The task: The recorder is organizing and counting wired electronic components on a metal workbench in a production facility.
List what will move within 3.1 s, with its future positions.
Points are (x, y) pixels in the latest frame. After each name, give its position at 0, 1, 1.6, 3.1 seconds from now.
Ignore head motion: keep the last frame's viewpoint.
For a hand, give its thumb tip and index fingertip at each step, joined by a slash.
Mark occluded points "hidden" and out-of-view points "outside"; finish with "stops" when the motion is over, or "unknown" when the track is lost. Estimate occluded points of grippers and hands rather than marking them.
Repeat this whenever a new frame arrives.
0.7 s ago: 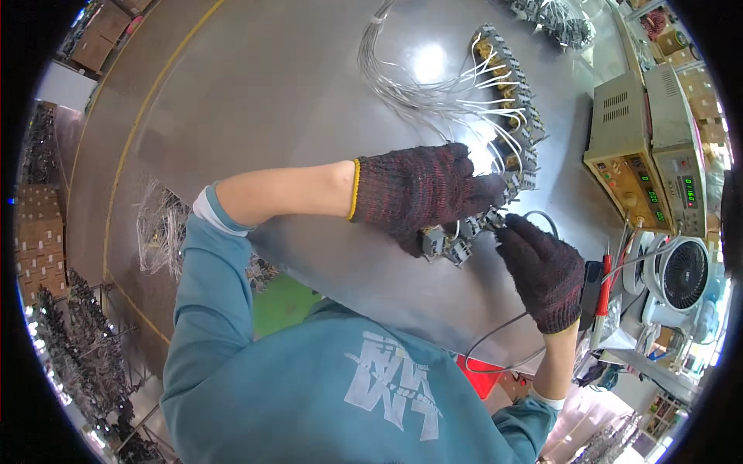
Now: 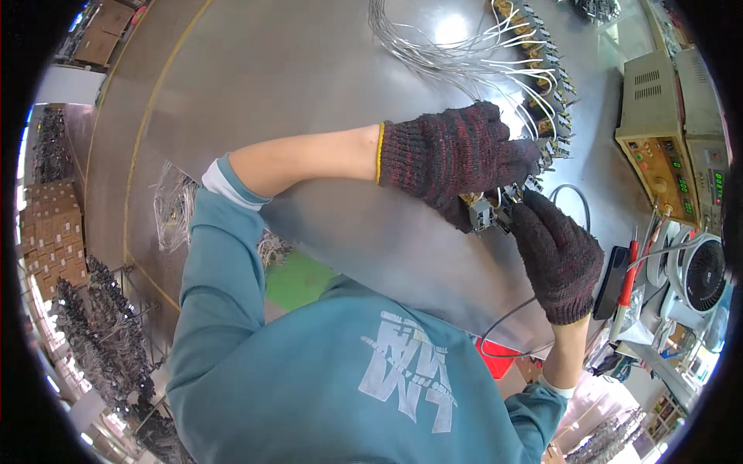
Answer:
fanned bundle of white-wired components: (525, 93) (528, 104) (511, 100) (505, 49)
test connector with gray cable: (514, 204) (502, 231) (585, 234) (575, 225)
dense bundle of white-wired components: (597, 8) (597, 8) (597, 8) outside
left hand: (465, 212)/(519, 169) (475, 218)/(527, 163) (475, 189)/(552, 127) (447, 19)/outside
right hand: (528, 233)/(522, 211) (503, 257)/(505, 237) (588, 249)/(590, 227) outside

